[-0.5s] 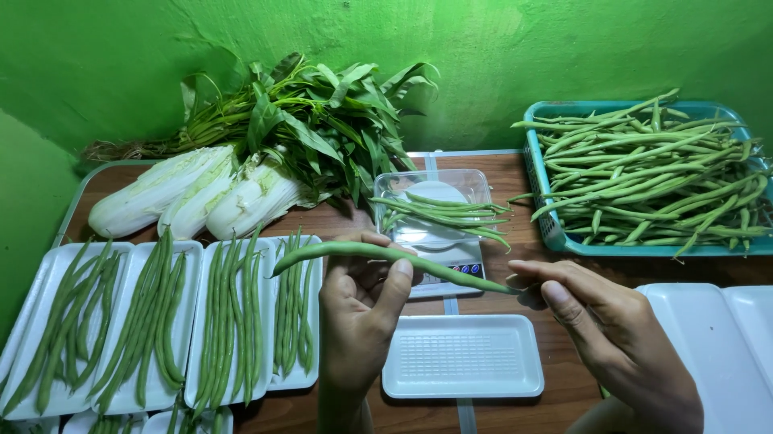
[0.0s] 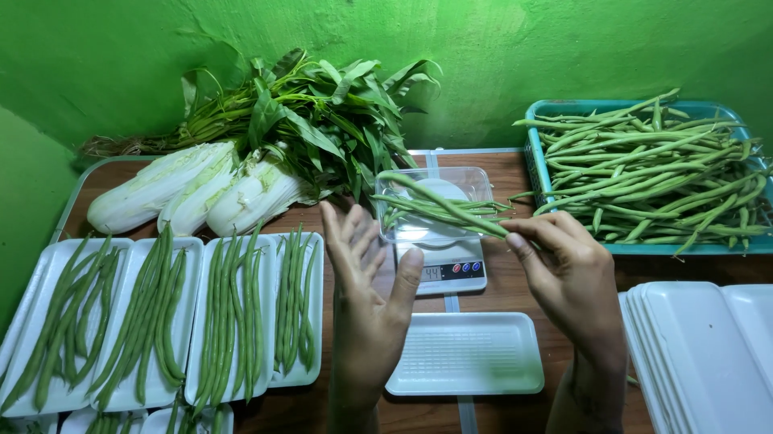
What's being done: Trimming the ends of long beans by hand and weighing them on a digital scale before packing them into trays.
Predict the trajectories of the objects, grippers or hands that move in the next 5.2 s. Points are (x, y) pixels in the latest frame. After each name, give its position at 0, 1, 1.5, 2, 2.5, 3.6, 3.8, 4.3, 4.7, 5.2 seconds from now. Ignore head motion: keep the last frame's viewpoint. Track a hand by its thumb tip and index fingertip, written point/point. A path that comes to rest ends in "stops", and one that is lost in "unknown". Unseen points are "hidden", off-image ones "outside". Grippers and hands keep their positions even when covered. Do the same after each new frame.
long green bean: (444, 203) (452, 220) (452, 220) (452, 220) (452, 220) hidden hidden hidden hidden hidden
long green bean: hidden hidden (651, 150) (514, 162) (556, 206) hidden hidden hidden hidden hidden
bunch of green beans: (441, 212) (441, 212) (441, 212) (441, 212) (441, 212) (450, 310) (446, 341) (455, 343) stops
left hand: (414, 253)/(331, 206) (401, 256)/(325, 200) (409, 261)/(342, 203) (492, 328)/(479, 281) (471, 400)/(465, 380) (458, 392)/(448, 372) stops
right hand: (508, 240)/(502, 226) (627, 168)/(625, 157) (698, 175)/(693, 167) (556, 175)/(551, 166) (560, 205)/(557, 187) (459, 321)/(451, 306) (451, 370)/(444, 309) (453, 308)/(453, 299) (467, 291)/(470, 293) (612, 304)/(620, 303)

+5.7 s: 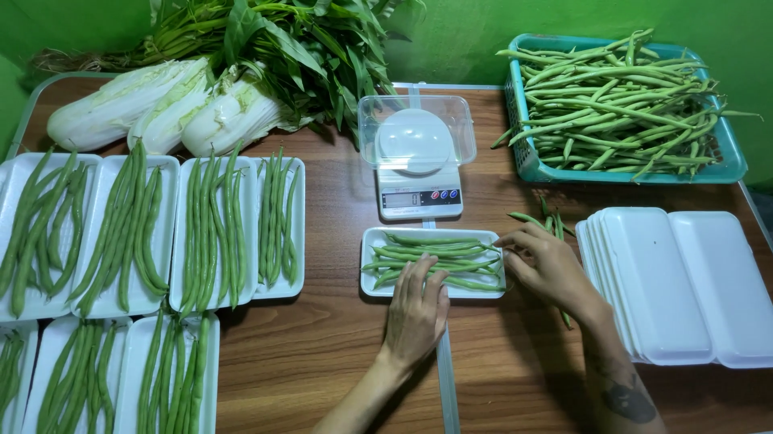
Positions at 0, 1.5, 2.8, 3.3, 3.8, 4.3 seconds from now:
bunch of green beans: (434, 262) (434, 262) (434, 262) (434, 262) (428, 262) (424, 274)
white foam tray: (432, 263) (432, 263) (432, 263) (432, 263) (428, 263) (422, 277)
left hand: (445, 285)/(446, 269) (450, 267)/(449, 239) (467, 265)/(455, 246) (468, 265)/(455, 245) (469, 263)/(450, 241) (447, 311)/(433, 236)
right hand: (507, 254)/(497, 243) (484, 289)/(480, 282) (480, 240)/(469, 238) (478, 242)/(471, 239) (490, 276)/(483, 245) (526, 238)/(533, 226)

